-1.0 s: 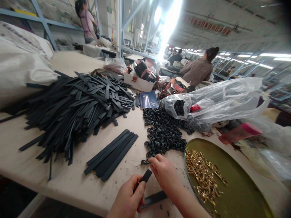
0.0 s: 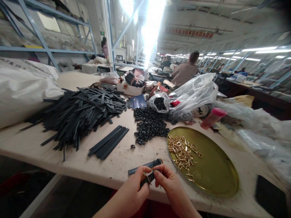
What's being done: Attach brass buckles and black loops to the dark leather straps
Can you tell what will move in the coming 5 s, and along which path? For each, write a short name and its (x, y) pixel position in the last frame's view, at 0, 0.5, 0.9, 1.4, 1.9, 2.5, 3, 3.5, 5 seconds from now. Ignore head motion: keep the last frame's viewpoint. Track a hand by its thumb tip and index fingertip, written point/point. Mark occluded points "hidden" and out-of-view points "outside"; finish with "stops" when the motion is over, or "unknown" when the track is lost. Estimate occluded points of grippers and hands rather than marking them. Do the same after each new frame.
dark leather strap with brass buckle: (147, 179) (146, 185) (144, 177) (149, 185) (151, 205) (149, 211) (148, 207) (148, 211) (145, 206)
small black loop: (153, 174) (153, 188) (150, 173) (150, 184) hidden hidden hidden hidden hidden
left hand: (148, 183)/(153, 176) (150, 186)/(146, 180) (148, 184)/(150, 180) (153, 195)/(156, 183) (154, 206)/(155, 204) (152, 213)/(155, 210) (149, 217)/outside outside (147, 203)/(149, 211)
right hand: (153, 173)/(152, 174) (153, 182)/(148, 184) (154, 170)/(156, 176) (154, 184)/(153, 189) (155, 204)/(154, 207) (153, 209)/(153, 213) (155, 205)/(153, 208) (154, 214)/(152, 216) (153, 206)/(150, 208)

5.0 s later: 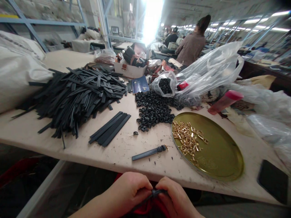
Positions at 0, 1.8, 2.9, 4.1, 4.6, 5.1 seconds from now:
dark leather strap with brass buckle: (151, 196) (126, 133) (119, 139) stops
dark leather strap with brass buckle: (149, 153) (149, 153) (149, 153) (149, 146) (125, 142) (122, 141)
left hand: (152, 192)/(154, 197) (124, 132)/(125, 130) (136, 185)/(140, 181) (143, 149)/(145, 150) (121, 136)/(120, 132) (118, 124)/(118, 124)
right hand: (159, 194)/(155, 195) (158, 197)/(151, 194) (141, 191)/(140, 183) (164, 163)/(166, 167) (157, 145)/(157, 146) (159, 144)/(159, 144)

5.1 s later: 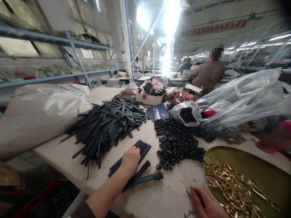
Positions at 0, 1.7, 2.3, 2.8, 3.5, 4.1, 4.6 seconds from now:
dark leather strap: (139, 150) outside (161, 207) (183, 214) outside outside outside
small black loop: hidden hidden (177, 173) (192, 200) outside outside outside
left hand: (139, 155)/(139, 155) (166, 207)/(163, 211) (167, 194)/(164, 200) (184, 213)/outside outside outside outside

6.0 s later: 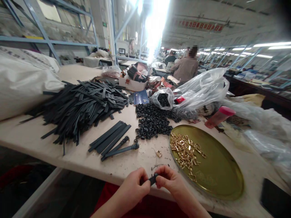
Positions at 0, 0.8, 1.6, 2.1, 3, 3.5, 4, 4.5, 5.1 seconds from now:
dark leather strap: (150, 181) (147, 164) (149, 169) (150, 186) (153, 176) (153, 179) (154, 191) (147, 166) (144, 158)
brass buckle: (159, 154) (159, 152) (155, 172) (159, 177) (150, 177) (149, 178) (150, 192) hidden hidden
left hand: (149, 181)/(148, 183) (146, 166)/(144, 172) (153, 173)/(152, 178) (151, 188)/(151, 196) (152, 178)/(151, 186) (152, 179)/(150, 187) (153, 197)/(149, 204) (147, 167)/(148, 171) (146, 157)/(144, 164)
right hand: (154, 177)/(155, 176) (161, 152)/(159, 153) (155, 179)/(152, 163) (162, 178)/(159, 173) (156, 175)/(154, 180) (153, 179)/(154, 182) (152, 192)/(156, 196) (159, 143)/(155, 144) (154, 140)/(154, 144)

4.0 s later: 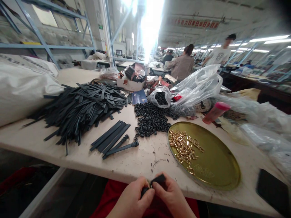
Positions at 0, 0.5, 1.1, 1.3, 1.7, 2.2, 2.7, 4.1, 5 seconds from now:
dark leather strap: (153, 183) (146, 161) (144, 154) (144, 155) (150, 165) (149, 170) (146, 174) (151, 195) (152, 180)
brass buckle: (150, 185) hidden hidden hidden hidden (146, 167) (150, 172) (163, 193) (163, 174)
small black loop: hidden hidden (152, 140) (151, 149) (154, 160) (155, 171) (152, 180) hidden (154, 179)
left hand: (152, 188)/(149, 195) (146, 162)/(148, 166) (145, 152)/(144, 159) (147, 155)/(147, 161) (152, 164)/(153, 172) (149, 171)/(150, 166) (149, 173)/(146, 170) (155, 205)/(161, 191) (154, 184)/(152, 194)
right hand: (152, 183)/(155, 188) (157, 139)/(154, 140) (152, 137)/(153, 141) (153, 148)/(152, 150) (155, 160)/(152, 159) (161, 164)/(154, 169) (152, 174)/(149, 173) (154, 192)/(153, 196) (157, 177)/(155, 180)

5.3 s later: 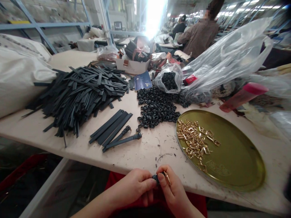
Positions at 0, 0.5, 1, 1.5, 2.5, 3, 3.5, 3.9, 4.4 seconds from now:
dark leather strap: (154, 179) (128, 156) stops
dark leather strap: hidden hidden (119, 126) (138, 153) (137, 158) (153, 160) (157, 171) (156, 157) (158, 150)
brass buckle: (166, 177) (143, 147) (146, 146) stops
small black loop: (157, 179) (139, 151) (143, 147) stops
small black loop: hidden hidden hidden hidden (157, 129) (162, 149) (164, 165) hidden hidden
left hand: (157, 182)/(155, 193) (126, 140)/(126, 141) (114, 133)/(113, 134) (117, 148)/(117, 137) (141, 155)/(144, 154) (154, 164)/(156, 169) (157, 173)/(158, 181) (158, 159)/(158, 160) (157, 152)/(158, 159)
right hand: (159, 175)/(156, 178) (142, 145)/(141, 144) (150, 143)/(149, 140) (152, 176)/(153, 170) (157, 130)/(156, 132) (165, 150)/(164, 151) (165, 167)/(165, 159) (170, 153)/(169, 142) (179, 125)/(179, 127)

